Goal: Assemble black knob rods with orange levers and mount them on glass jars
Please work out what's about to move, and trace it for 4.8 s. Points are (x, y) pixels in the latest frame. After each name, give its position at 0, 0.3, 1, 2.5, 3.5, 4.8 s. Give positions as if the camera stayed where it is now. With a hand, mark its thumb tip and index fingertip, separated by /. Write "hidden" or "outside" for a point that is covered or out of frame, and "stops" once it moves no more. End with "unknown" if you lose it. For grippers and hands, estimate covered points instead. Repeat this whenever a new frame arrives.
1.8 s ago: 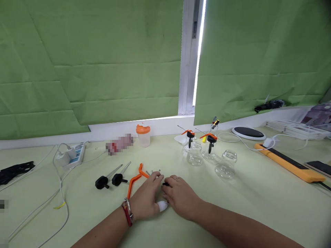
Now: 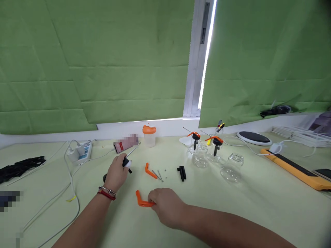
black knob with metal rod: (126, 162) (136, 168) (154, 178) (166, 195) (147, 172) (161, 184)
orange lever: (143, 202) (166, 187) (181, 168) (170, 189) (154, 167) (165, 179)
left hand: (127, 163)/(128, 155) (144, 169)/(141, 165) (161, 183)/(160, 178) (164, 182)/(172, 185) (144, 164)/(151, 165) (159, 174)/(166, 176)
right hand: (156, 208)/(152, 206) (175, 199)/(173, 198) (186, 173)/(185, 178) (179, 193)/(181, 200) (167, 187)/(165, 187) (164, 202)/(157, 203)

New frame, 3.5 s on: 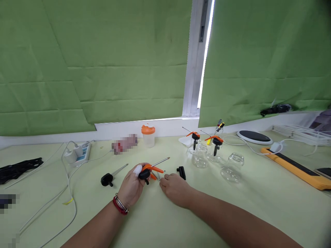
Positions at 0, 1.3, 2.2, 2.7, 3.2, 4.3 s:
black knob with metal rod: (145, 174) (160, 186) (165, 194) (167, 193) (159, 180) (153, 173)
orange lever: (153, 168) (164, 181) (163, 188) (161, 191) (163, 175) (155, 167)
black plastic pump tube: (180, 172) (180, 172) (180, 172) (180, 172) (180, 172) (171, 185)
small metal spring: (159, 177) hidden (164, 183) hidden hidden hidden
left hand: (143, 165)/(149, 165) (158, 175)/(165, 177) (163, 179)/(170, 182) (174, 199)/(178, 182) (162, 180)/(165, 175) (156, 173)/(156, 168)
right hand: (166, 188)/(165, 188) (162, 205)/(155, 206) (167, 185)/(158, 187) (169, 197)/(159, 193) (183, 165)/(184, 165) (172, 189)/(165, 188)

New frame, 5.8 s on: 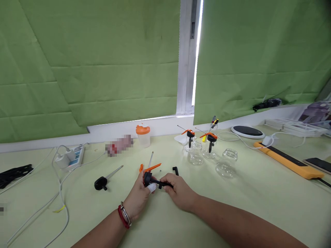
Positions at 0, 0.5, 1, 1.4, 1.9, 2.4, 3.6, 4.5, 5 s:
black knob with metal rod: (148, 178) (149, 176) (150, 174) (152, 174) (150, 175) (154, 179) (154, 200) stops
orange lever: (152, 168) (152, 169) (149, 169) (148, 167) (149, 169) hidden (141, 210) stops
black plastic pump tube: (165, 184) (162, 185) (165, 191) (165, 194) (165, 197) (164, 198) (152, 192) stops
left hand: (156, 184)/(155, 177) (155, 181)/(146, 165) (162, 192)/(150, 162) (168, 203)/(153, 164) (168, 203)/(156, 167) (168, 206)/(155, 167) (154, 184)/(159, 186) (156, 183)/(161, 190) (157, 184)/(159, 191)
right hand: (167, 188)/(160, 185) (163, 189)/(156, 183) (161, 187)/(155, 183) (161, 189)/(156, 186) (160, 192)/(155, 187) (160, 190)/(155, 184) (166, 181)/(164, 183) (159, 191)/(157, 191) (156, 194)/(156, 193)

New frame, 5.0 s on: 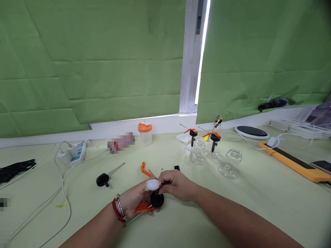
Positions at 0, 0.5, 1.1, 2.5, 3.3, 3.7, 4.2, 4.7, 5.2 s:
black knob with metal rod: (157, 199) (157, 200) (157, 199) (157, 199) (157, 199) (157, 199) (152, 172) (164, 156) (166, 158)
orange lever: (143, 207) (143, 207) (143, 208) (143, 207) (143, 208) (143, 208) (149, 164) (167, 150) (168, 154)
black plastic pump tube: (156, 192) (156, 193) (155, 192) (155, 191) (155, 190) (155, 190) (162, 194) (175, 159) (176, 161)
left hand: (159, 183)/(161, 190) (159, 183)/(161, 191) (158, 182)/(163, 190) (157, 179)/(163, 191) (155, 176)/(163, 192) (155, 177)/(162, 192) (168, 202)/(156, 167) (137, 165)/(132, 153) (114, 170)/(108, 173)
right hand: (158, 193)/(158, 191) (157, 195)/(157, 193) (158, 200)/(160, 191) (158, 198)/(163, 190) (158, 197)/(159, 189) (157, 197)/(159, 188) (157, 189)/(160, 196) (178, 160)/(177, 161) (179, 163)/(178, 164)

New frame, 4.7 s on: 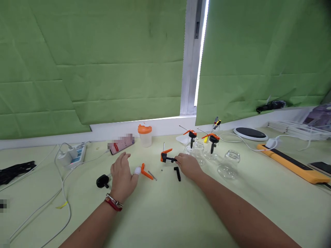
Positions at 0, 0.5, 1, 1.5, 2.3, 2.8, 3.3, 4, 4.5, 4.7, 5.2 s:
black knob with metal rod: (103, 181) (106, 178) (114, 178) (123, 174) (142, 181) (143, 181) (144, 178) (146, 184) (142, 177) (142, 176) (149, 183)
orange lever: (145, 173) (145, 173) (145, 173) (144, 174) (162, 159) (160, 162) (155, 170) (154, 178) (150, 171) (150, 170) (157, 177)
small metal spring: (152, 175) (152, 175) (152, 175) (152, 175) (152, 175) (152, 175) (152, 175) (153, 177) (154, 179) (153, 186) (155, 183)
left hand: (137, 167)/(132, 155) (114, 172)/(108, 174) (116, 177)/(115, 178) (126, 172)/(124, 174) (147, 180)/(149, 177) (149, 180)/(154, 172) (151, 179)/(149, 173) (147, 172)/(152, 170) (141, 167)/(146, 167) (142, 166)/(145, 166) (148, 171)/(155, 173)
right hand: (177, 161)/(177, 162) (179, 164)/(178, 165) (176, 162)/(174, 161) (155, 187)/(150, 185) (170, 164)/(170, 162) (165, 170)/(167, 170) (162, 180)/(163, 178) (160, 189)/(158, 183) (164, 191)/(158, 189) (163, 200)/(162, 201) (154, 231)/(155, 233)

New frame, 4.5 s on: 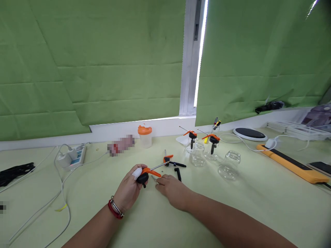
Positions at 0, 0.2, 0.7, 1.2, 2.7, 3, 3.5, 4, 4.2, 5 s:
black knob with metal rod: (143, 178) (143, 177) (150, 184) (159, 193) (156, 189) (147, 180) (146, 179) (146, 177) (147, 177) (148, 174)
orange lever: (151, 172) (151, 171) (158, 178) (161, 185) (162, 182) (153, 172) (152, 172) (151, 169) (152, 169) (152, 165)
black plastic pump tube: (178, 174) (178, 174) (178, 174) (178, 174) (178, 174) (178, 174) (177, 172) (167, 185) (160, 190) (165, 182)
small metal spring: (155, 180) (154, 187) (157, 184) (161, 180) hidden hidden hidden hidden hidden hidden
left hand: (142, 168)/(147, 168) (142, 167)/(146, 167) (148, 172)/(156, 174) (158, 181)/(165, 184) (155, 177)/(161, 178) (147, 173)/(152, 171) (145, 174)/(149, 171) (145, 173)/(148, 170) (146, 173)/(149, 170) (147, 171)/(153, 172)
right hand: (165, 192)/(158, 191) (164, 201)/(163, 203) (156, 233)/(157, 235) (163, 176)/(161, 171) (159, 195)/(156, 182) (177, 163)/(175, 162) (179, 174)/(180, 174) (170, 187)/(168, 187) (164, 193)/(159, 192) (166, 183)/(162, 184)

